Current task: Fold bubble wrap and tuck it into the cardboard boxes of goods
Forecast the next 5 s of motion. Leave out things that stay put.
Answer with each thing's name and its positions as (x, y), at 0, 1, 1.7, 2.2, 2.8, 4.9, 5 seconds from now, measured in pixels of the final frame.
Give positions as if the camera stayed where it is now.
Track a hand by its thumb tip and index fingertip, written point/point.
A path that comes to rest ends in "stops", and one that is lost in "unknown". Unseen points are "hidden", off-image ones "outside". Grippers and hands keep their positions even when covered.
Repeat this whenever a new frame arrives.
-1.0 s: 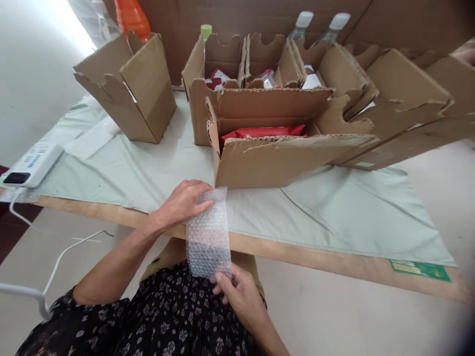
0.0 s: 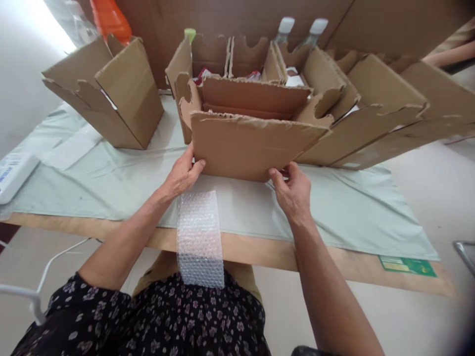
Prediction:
bubble wrap strip: (200, 239) (197, 238) (214, 242) (222, 239) (222, 229) hidden (243, 114)
cardboard box with red packets: (251, 133) (248, 142) (248, 142) (248, 142) (248, 142) (245, 147) (245, 151)
left hand: (201, 163)/(206, 145) (182, 227)/(193, 224) (193, 279)/(207, 260) (209, 239)/(209, 211) (206, 242)/(213, 238) (207, 168)/(219, 160) (209, 168)/(220, 159)
right hand: (270, 167)/(271, 163) (227, 273)/(204, 261) (223, 267)/(217, 258) (233, 261)/(238, 249) (233, 250)/(228, 240) unknown

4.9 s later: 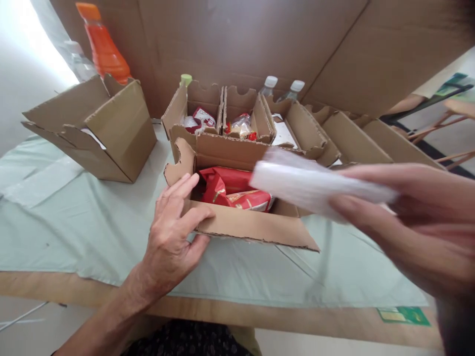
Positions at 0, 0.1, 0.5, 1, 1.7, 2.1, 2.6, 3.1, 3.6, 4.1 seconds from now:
bubble wrap strip: hidden (238, 175) (218, 177) (201, 179) (201, 179) (201, 179) (201, 179) (201, 179) hidden hidden
cardboard box with red packets: (237, 196) (238, 200) (235, 194) (240, 185) (263, 174) (265, 218) (110, 200) (97, 188) (135, 139) (143, 132)
left hand: (198, 220)/(212, 215) (200, 220)/(213, 215) (199, 219)/(214, 214) (188, 219)/(165, 181) (204, 238)/(174, 177) (208, 274)/(179, 218) (130, 275)/(67, 242) (144, 269)/(88, 240) (164, 194)/(135, 161) (139, 219)/(116, 188)

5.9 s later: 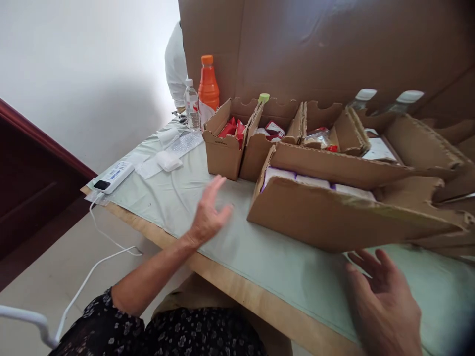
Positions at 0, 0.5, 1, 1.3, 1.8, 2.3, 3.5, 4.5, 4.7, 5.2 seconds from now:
bubble wrap strip: hidden (176, 156) (198, 169) (252, 255) (293, 273) (284, 263) (291, 273) stops
pale green tablecloth: (297, 267) (297, 267) (297, 267) (297, 267) (297, 267) (297, 267) (297, 267) (256, 283) (259, 286) (280, 297)
left hand: (227, 202)/(225, 178) (189, 136)/(184, 129) (224, 208)/(227, 197) (294, 321)/(307, 285) (231, 247)/(237, 238) (222, 243)/(222, 225) (249, 275)/(257, 250) (230, 264)/(240, 247) (230, 264)/(238, 247) (235, 257)/(241, 239)

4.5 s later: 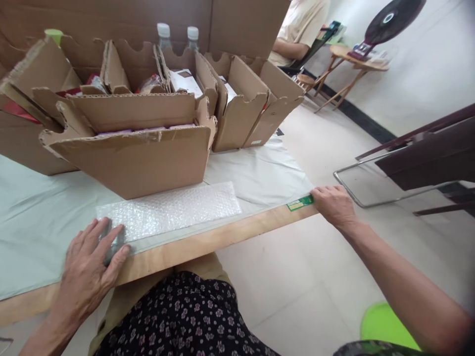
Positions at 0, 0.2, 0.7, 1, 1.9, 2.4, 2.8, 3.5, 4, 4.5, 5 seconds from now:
bubble wrap strip: (171, 211) (171, 211) (171, 211) (171, 211) (171, 211) (171, 211) (171, 211) (171, 211) (177, 216) (130, 225) (133, 227)
pale green tablecloth: (160, 239) (162, 240) (171, 235) (171, 235) (100, 198) (89, 199) (161, 197) stops
left hand: (123, 246)/(125, 224) (123, 247)/(124, 226) (116, 239)/(117, 218) (149, 230)/(151, 209) outside outside outside (143, 245)/(147, 220) (169, 245)/(174, 228) (122, 222)/(122, 206) (111, 230)/(99, 205)
right hand: (315, 193)/(311, 201) (315, 190)/(311, 197) (306, 188)/(302, 192) (191, 215)/(183, 200) (193, 228)/(184, 214) (193, 228)/(186, 214) (194, 231)/(188, 218) (225, 209)/(218, 200) (224, 197)/(230, 195) (135, 204)/(140, 199) (151, 217)/(149, 213)

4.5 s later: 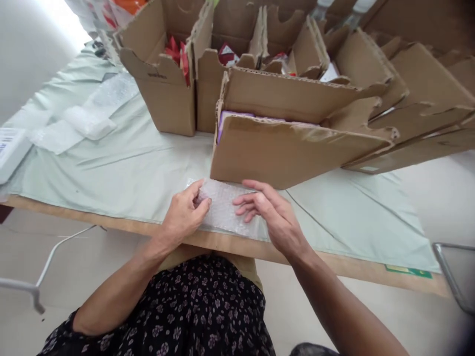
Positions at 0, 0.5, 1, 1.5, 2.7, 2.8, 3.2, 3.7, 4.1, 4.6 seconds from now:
bubble wrap strip: (223, 207) (218, 208) (219, 208) (226, 216) (232, 212) (232, 211) (233, 215) (235, 224) (239, 228) (288, 191)
left hand: (210, 199)/(209, 183) (194, 199)/(193, 174) (192, 194)/(182, 173) (198, 200)/(193, 195) (213, 193)/(205, 190) (215, 196)/(206, 195) (208, 205)/(204, 203) (205, 204)/(191, 173) (203, 221)/(208, 215) (208, 189)/(227, 186)
right hand: (248, 194)/(237, 185) (243, 208)/(236, 201) (256, 203)/(261, 199) (261, 210)/(265, 214) (264, 198)/(258, 196) (263, 199)/(257, 198) (265, 207)/(269, 192) (279, 222)/(274, 220) (279, 231)/(271, 215) (365, 221)/(366, 185)

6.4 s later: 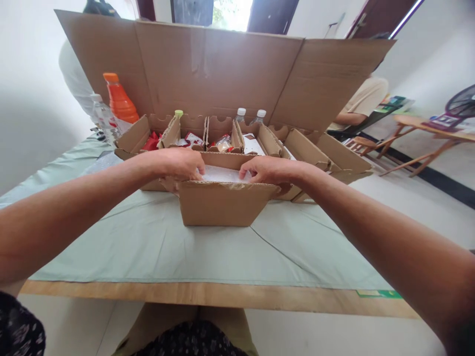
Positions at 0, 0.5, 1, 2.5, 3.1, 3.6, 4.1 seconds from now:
cardboard box with white and purple packs: (223, 193) (223, 193) (223, 193) (229, 196) (41, 207) (84, 175) (104, 148)
left hand: (198, 180)/(200, 180) (198, 181)/(191, 182) (174, 140)/(173, 134) (169, 225)/(156, 190) (77, 256)/(4, 247) (114, 212)/(71, 198) (140, 188)/(117, 175)
right hand: (249, 189)/(240, 183) (257, 181)/(248, 181) (282, 165)/(277, 166) (261, 207)/(257, 185) (85, 171)/(101, 153) (123, 203)/(126, 193) (138, 200)/(132, 192)

